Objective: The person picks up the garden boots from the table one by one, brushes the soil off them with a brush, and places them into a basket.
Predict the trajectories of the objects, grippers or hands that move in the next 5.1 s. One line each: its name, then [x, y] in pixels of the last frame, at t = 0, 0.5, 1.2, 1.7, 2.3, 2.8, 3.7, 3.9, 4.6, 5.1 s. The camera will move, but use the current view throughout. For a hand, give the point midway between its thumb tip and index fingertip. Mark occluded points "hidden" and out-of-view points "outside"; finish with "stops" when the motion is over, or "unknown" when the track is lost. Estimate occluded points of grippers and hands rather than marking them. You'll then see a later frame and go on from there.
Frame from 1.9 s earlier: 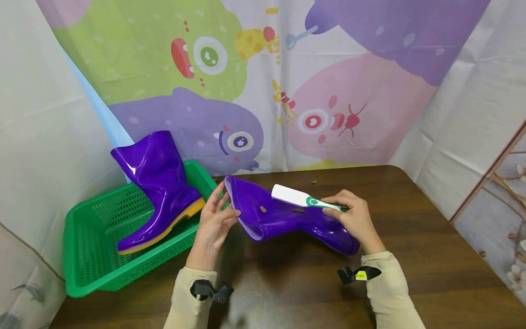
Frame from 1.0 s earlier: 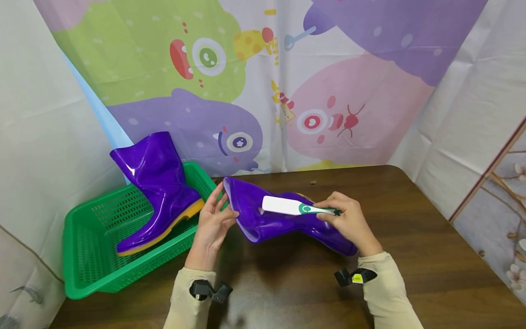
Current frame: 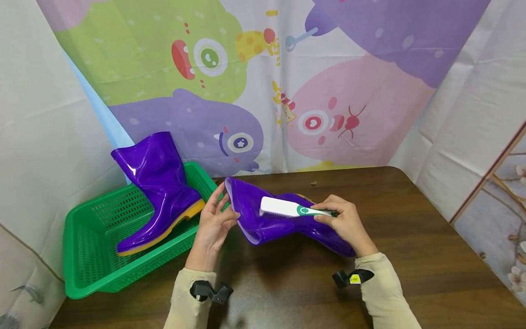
white and green brush: [298, 210] [308, 205] [306, 213] [325, 207] [317, 206] [323, 208] [317, 203] [314, 208] [326, 204] [341, 203]
right hand: [308, 210] [316, 206] [316, 211] [334, 207] [326, 206] [330, 208] [326, 205] [323, 208] [334, 205] [349, 205]

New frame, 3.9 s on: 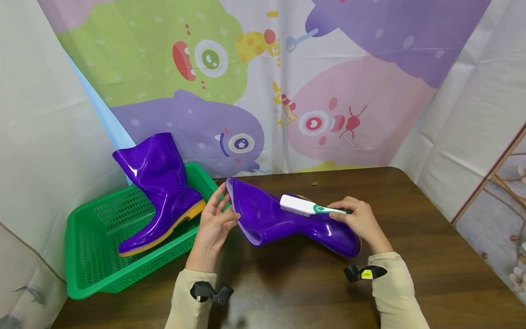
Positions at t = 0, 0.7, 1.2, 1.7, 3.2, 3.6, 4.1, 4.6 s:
white and green brush: [315, 208] [327, 204] [342, 203] [331, 197] [336, 201] [342, 195] [325, 201] [329, 200]
right hand: [324, 208] [335, 206] [350, 206] [339, 201] [344, 204] [347, 200] [332, 203] [337, 204]

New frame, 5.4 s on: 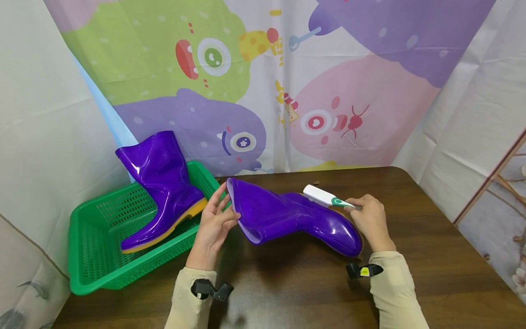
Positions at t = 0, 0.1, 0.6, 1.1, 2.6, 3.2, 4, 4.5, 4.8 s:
white and green brush: [332, 199] [333, 199] [334, 200] [346, 201] [330, 198] [337, 196] [334, 201] [337, 201] [348, 194]
right hand: [340, 202] [341, 203] [343, 202] [353, 203] [339, 202] [344, 201] [342, 203] [345, 203] [354, 198]

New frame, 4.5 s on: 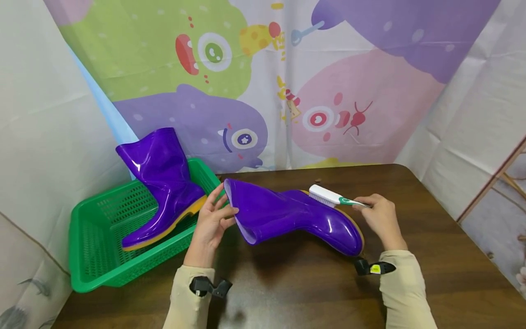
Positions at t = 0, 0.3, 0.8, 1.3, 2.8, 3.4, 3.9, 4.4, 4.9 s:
purple rubber boot: [292, 216] [288, 217] [288, 218] [290, 216] [294, 206] [286, 202] [275, 199] [285, 191] [302, 198]
white and green brush: [339, 199] [350, 193] [345, 192] [344, 193] [353, 189] [356, 188] [357, 187] [360, 186] [364, 185]
left hand: [231, 193] [230, 195] [231, 194] [233, 189] [283, 137] [285, 131] [286, 134] [293, 138] [302, 149]
right hand: [348, 201] [356, 196] [352, 195] [350, 196] [359, 193] [362, 192] [364, 192] [367, 191] [371, 190]

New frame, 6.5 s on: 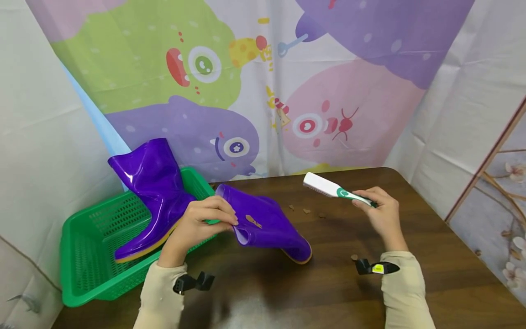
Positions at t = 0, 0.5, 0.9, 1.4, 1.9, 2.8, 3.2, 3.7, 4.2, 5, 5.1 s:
purple rubber boot: [267, 224] [261, 226] [259, 228] [261, 228] [262, 232] [260, 229] [261, 229] [262, 231] stops
white and green brush: [339, 191] [325, 194] [311, 198] [299, 206] [282, 218] [298, 209] [292, 211] [289, 217] [302, 217] [289, 223] [290, 224]
left hand: [234, 223] [224, 233] [224, 237] [228, 238] [229, 238] [229, 235] [229, 229] [231, 230] [232, 231] stops
right hand: [346, 194] [334, 197] [322, 201] [310, 206] [294, 215] [308, 209] [305, 210] [300, 215] [311, 213] [299, 219] [300, 220]

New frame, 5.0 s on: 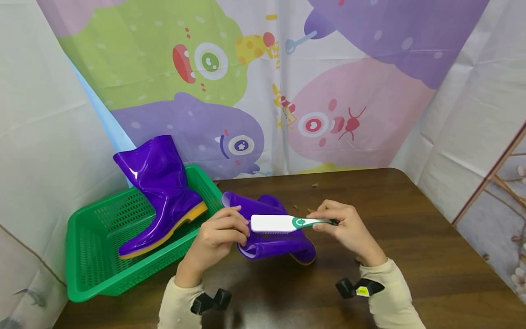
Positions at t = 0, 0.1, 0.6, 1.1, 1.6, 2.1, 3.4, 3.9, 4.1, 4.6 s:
white and green brush: [294, 223] [295, 224] [311, 219] [294, 219] [307, 227] [303, 215] [295, 220] [309, 223] [315, 223] [321, 217]
right hand: [304, 219] [306, 220] [320, 216] [307, 216] [318, 221] [315, 213] [308, 216] [319, 219] [323, 218] [330, 212]

